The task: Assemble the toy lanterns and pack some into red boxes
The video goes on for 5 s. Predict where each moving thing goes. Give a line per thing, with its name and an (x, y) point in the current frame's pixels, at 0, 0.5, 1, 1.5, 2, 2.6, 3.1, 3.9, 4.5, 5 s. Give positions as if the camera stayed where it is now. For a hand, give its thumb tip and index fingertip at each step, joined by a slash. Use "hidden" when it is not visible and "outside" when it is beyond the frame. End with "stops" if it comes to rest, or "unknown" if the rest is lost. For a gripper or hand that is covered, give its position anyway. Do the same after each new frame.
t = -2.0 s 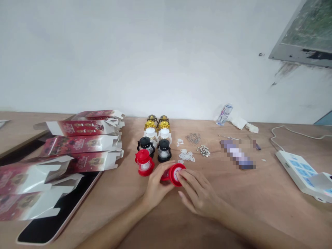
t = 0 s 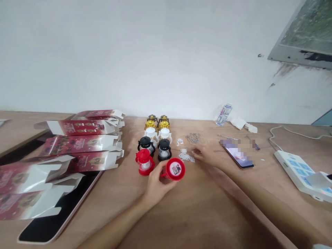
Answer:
red toy lantern: (173, 170) (173, 171) (174, 171) (174, 172) (173, 172) (175, 176) (177, 181) (179, 181) (179, 180) (176, 172)
white battery cover: hidden (191, 154) (178, 170) (178, 172) (176, 172) (179, 176) (181, 181) (183, 183) (183, 181) (179, 173)
left hand: (177, 178)/(172, 164) (177, 179)/(172, 163) (177, 180)/(173, 163) (179, 181)/(175, 165) (178, 180)/(174, 163) (181, 184)/(177, 166) (183, 189)/(180, 168) (182, 187)/(181, 170) (182, 188)/(181, 169) (179, 180)/(175, 163)
right hand: (193, 154)/(191, 153) (191, 152)/(193, 152) (178, 165)/(178, 168) (175, 166)/(175, 170) (179, 171)/(175, 172) (184, 175)/(182, 177) (190, 178)/(189, 184) (186, 141)/(186, 143) (181, 140)/(181, 142) (190, 161)/(192, 163)

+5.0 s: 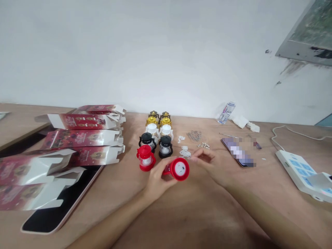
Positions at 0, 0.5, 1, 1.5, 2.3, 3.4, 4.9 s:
red toy lantern: (176, 169) (171, 168) (178, 175) (176, 180) (175, 180) (174, 184) (179, 165)
white battery cover: (179, 169) (173, 166) (179, 175) (179, 181) (177, 181) (175, 185) hidden
small white plastic tab: (190, 158) (184, 170) (185, 167) (184, 176) (180, 178) hidden hidden
left hand: (179, 177)/(176, 160) (176, 174)/(167, 160) (177, 184)/(177, 161) (182, 187)/(173, 170) (179, 185)/(173, 168) (183, 197)/(176, 168) (178, 171)/(168, 163)
right hand: (191, 158)/(193, 160) (187, 168)/(188, 172) (187, 165)/(188, 170) (186, 176)/(188, 181) (183, 178)/(184, 182) (199, 137)/(197, 139) (211, 156)/(210, 161)

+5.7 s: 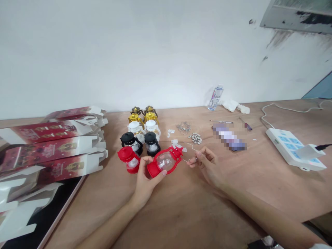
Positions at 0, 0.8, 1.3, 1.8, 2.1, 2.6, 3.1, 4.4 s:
red toy lantern: (165, 162) (165, 161) (164, 160) (166, 161) (170, 164) (172, 169) (173, 168) (172, 166)
thin wire lantern handle: (191, 157) (192, 156) (192, 157) (194, 156) (192, 155) (191, 160) (191, 161) (181, 165)
left hand: (165, 170)/(152, 164) (164, 170)/(151, 163) (163, 168)/(151, 163) (165, 169)/(153, 163) (169, 173)/(158, 165) (172, 178)/(162, 170) (171, 176)/(161, 167) (170, 174)/(160, 168)
right hand: (197, 153)/(198, 158) (197, 152)/(198, 157) (197, 152)/(199, 157) (197, 152)/(199, 157) (195, 156)/(198, 164) (194, 164)/(196, 170) (194, 163)/(196, 171) (186, 176)/(180, 177)

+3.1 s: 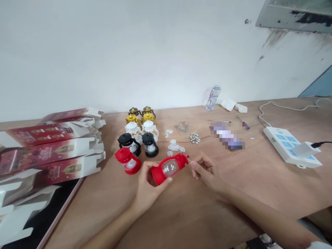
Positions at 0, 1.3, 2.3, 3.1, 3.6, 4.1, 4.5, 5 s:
red toy lantern: (170, 168) (169, 166) (178, 181) (211, 174) stops
red cardboard box: (15, 188) (15, 188) (15, 188) outside (138, 124) (154, 126) (155, 123) (133, 136)
thin wire lantern handle: (189, 160) (178, 165) hidden hidden hidden hidden hidden hidden
left hand: (169, 176)/(158, 168) (168, 174)/(157, 168) (179, 190)/(172, 173) outside (141, 142)/(133, 103) (157, 145)/(156, 116) (156, 143)/(152, 128) (132, 146)/(121, 112)
right hand: (192, 163)/(194, 171) (183, 176)/(178, 177) (182, 201)/(173, 172) (216, 169)/(227, 147) (162, 123)/(152, 126) (177, 133)/(160, 113) (182, 126)/(165, 100) (188, 115)/(159, 110)

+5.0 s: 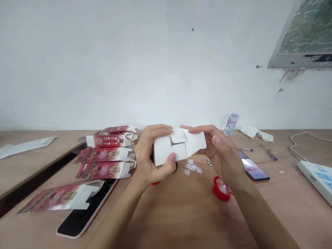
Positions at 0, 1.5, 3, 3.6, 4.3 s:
red toy lantern: (223, 189) (223, 189) (223, 189) (220, 144) (206, 139)
red cardboard box: (174, 147) (173, 147) (180, 138) (184, 150) (187, 150)
left hand: (175, 152)/(174, 134) (191, 173)/(182, 149) (179, 158)/(178, 126) (183, 175)/(184, 137) (183, 170)/(185, 134)
right hand: (206, 139)/(191, 135) (184, 158)/(182, 139) (213, 174)/(213, 147) (228, 146)/(226, 110) (197, 147)/(202, 125)

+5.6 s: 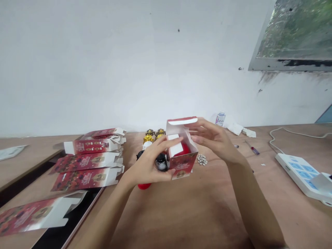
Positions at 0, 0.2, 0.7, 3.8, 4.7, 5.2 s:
red toy lantern: (144, 185) (144, 185) (144, 185) (144, 185) (168, 174) (173, 189)
red cardboard box: (181, 151) (181, 156) (178, 162) (141, 125) stops
left hand: (172, 169)/(181, 137) (171, 172)/(183, 140) (169, 168)/(168, 141) (98, 136)/(100, 129) (162, 183)/(151, 181) unknown
right hand: (193, 138)/(186, 127) (183, 141)/(187, 112) (186, 142)/(171, 135) (144, 114)/(142, 102) (183, 222)/(184, 178) (179, 202)/(180, 181)

